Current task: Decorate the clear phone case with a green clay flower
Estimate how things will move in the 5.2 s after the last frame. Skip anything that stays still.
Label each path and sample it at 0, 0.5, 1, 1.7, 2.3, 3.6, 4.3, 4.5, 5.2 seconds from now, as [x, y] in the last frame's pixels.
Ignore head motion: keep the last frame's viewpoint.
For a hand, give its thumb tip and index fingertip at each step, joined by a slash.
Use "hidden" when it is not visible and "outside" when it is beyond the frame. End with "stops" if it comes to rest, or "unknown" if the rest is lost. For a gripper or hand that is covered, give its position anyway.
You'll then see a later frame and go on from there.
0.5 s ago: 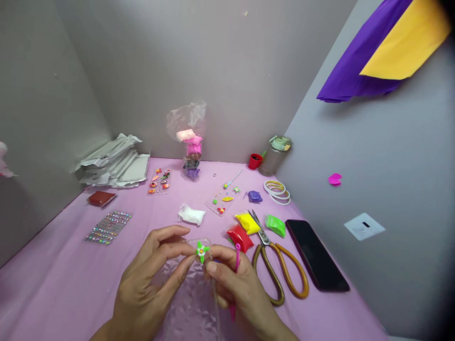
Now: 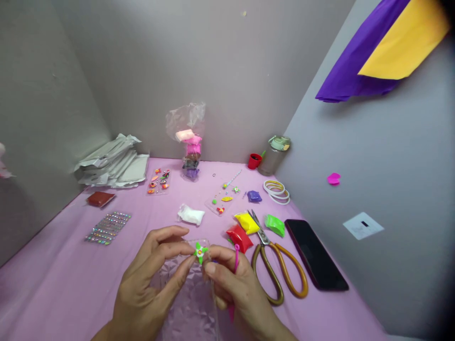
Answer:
green clay flower: [200, 253] [200, 253] [199, 254] [199, 255] [200, 253] [206, 260] [206, 260] [205, 258] [201, 254]
pink plastic sculpting tool: [235, 275] [234, 275] [234, 276] [234, 276] [235, 275] [243, 267] [242, 266] [241, 264] [255, 261]
left hand: [187, 256]/[194, 253] [186, 259]/[194, 256] [188, 248]/[182, 228] [191, 249]/[182, 229] [189, 245]/[183, 229] [198, 248]/[193, 238] [197, 248]/[193, 237] [197, 247]/[192, 236] [192, 243]/[190, 231]
right hand: [205, 264]/[197, 261] [204, 264]/[195, 262] [204, 264]/[195, 265] [203, 266]/[196, 267] [204, 264]/[198, 265] [210, 255]/[207, 257] [214, 250]/[206, 260] [215, 250]/[205, 263] [216, 249]/[211, 247]

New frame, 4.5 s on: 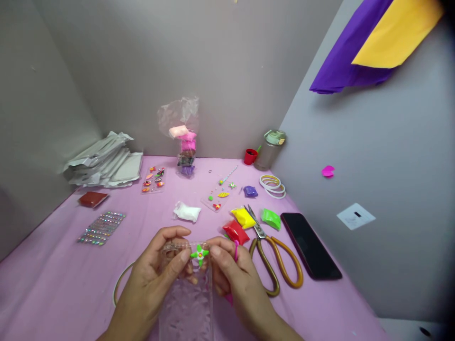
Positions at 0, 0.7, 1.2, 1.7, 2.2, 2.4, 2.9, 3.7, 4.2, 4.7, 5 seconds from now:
pink plastic sculpting tool: [235, 259] [250, 255] [243, 278] [245, 274] [236, 283] [239, 283] [236, 285] [241, 250] stops
right hand: [209, 246]/[199, 260] [210, 245]/[206, 243] [212, 253]/[201, 252] [211, 253]/[204, 253] [211, 254]/[201, 253] [211, 254]/[202, 251] [211, 256]/[201, 253] [208, 248]/[207, 250] [205, 252]/[208, 249] stops

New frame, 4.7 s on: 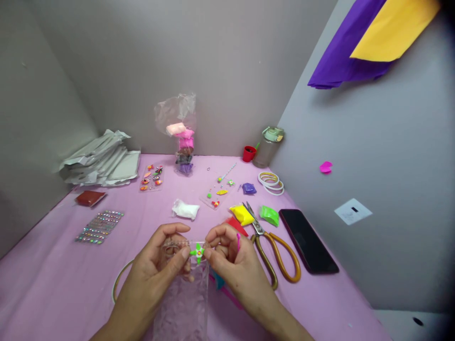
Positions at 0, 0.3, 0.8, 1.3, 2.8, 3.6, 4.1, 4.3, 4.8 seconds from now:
clear phone case: [183, 293] [184, 293] [183, 294] [193, 289] [192, 280] [190, 280] [191, 280] [192, 281] [188, 283]
green clay flower: [198, 253] [199, 253] [198, 254] [196, 245] [191, 239] [190, 237] [190, 239] stops
pink plastic sculpting tool: [238, 244] [238, 245] [238, 245] [240, 246] [232, 265] [230, 266] [231, 267] [232, 267] [241, 231]
left hand: [190, 241]/[186, 230] [192, 243]/[187, 231] [194, 245]/[188, 230] [186, 237]/[189, 235] [182, 234]/[185, 227] stops
right hand: [201, 249]/[207, 246] [202, 249]/[207, 245] [205, 244]/[207, 247] [249, 209]/[228, 236] [222, 255]/[214, 256] [218, 259]/[210, 261] [219, 258]/[212, 262] [220, 255]/[213, 260] [244, 226]/[223, 232]

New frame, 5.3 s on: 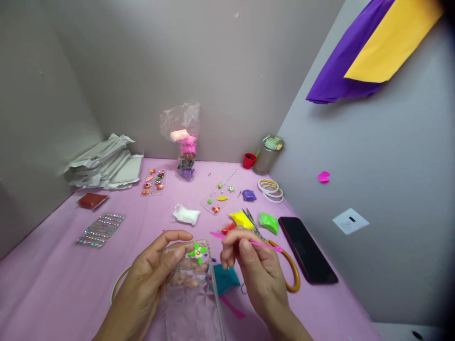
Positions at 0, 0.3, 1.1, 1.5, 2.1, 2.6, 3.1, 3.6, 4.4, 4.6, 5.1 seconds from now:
clear phone case: [192, 294] [191, 296] [188, 296] [187, 296] [187, 296] [187, 296] [185, 297] stops
green clay flower: [198, 253] [199, 256] [199, 259] [199, 259] [199, 258] [199, 258] [199, 260] [199, 260] [199, 262] stops
pink plastic sculpting tool: [247, 242] [243, 244] [247, 245] [246, 249] [247, 255] [247, 256] [248, 256] [250, 250] [245, 247] [245, 245] [245, 250]
right hand: [238, 238]/[221, 247] [236, 240]/[221, 241] [222, 249]/[215, 258] [221, 251]/[213, 262] [219, 254]/[211, 260] [220, 258]/[210, 267] [220, 258]/[212, 269] [225, 254]/[218, 265] [223, 252]/[217, 264] [224, 251]/[217, 261] [220, 256]/[213, 265]

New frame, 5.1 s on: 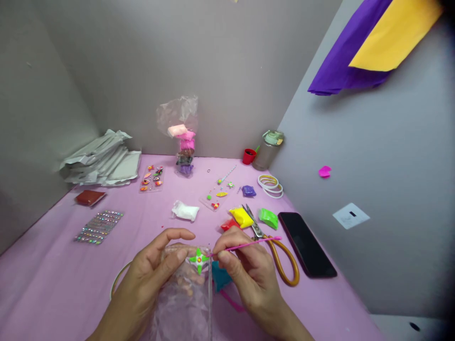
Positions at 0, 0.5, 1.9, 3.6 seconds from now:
clear phone case: [183, 296] [183, 296] [184, 296] [185, 279]
green clay flower: [199, 260] [198, 259] [199, 259] [192, 249]
pink plastic sculpting tool: [245, 245] [245, 246] [241, 258] [240, 237]
right hand: [219, 251]/[212, 261] [221, 251]/[214, 263] [209, 256]/[213, 250] [221, 236]/[210, 248]

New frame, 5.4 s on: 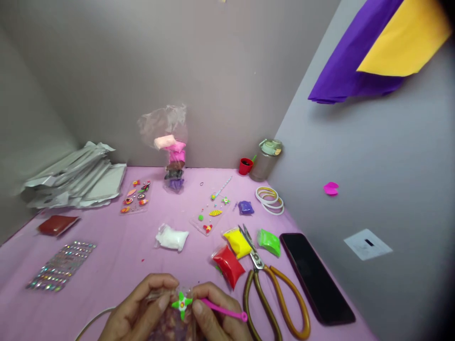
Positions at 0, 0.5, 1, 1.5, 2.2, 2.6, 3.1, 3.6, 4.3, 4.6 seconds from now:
clear phone case: hidden [169, 327] [170, 326] [167, 338] outside outside outside outside outside outside

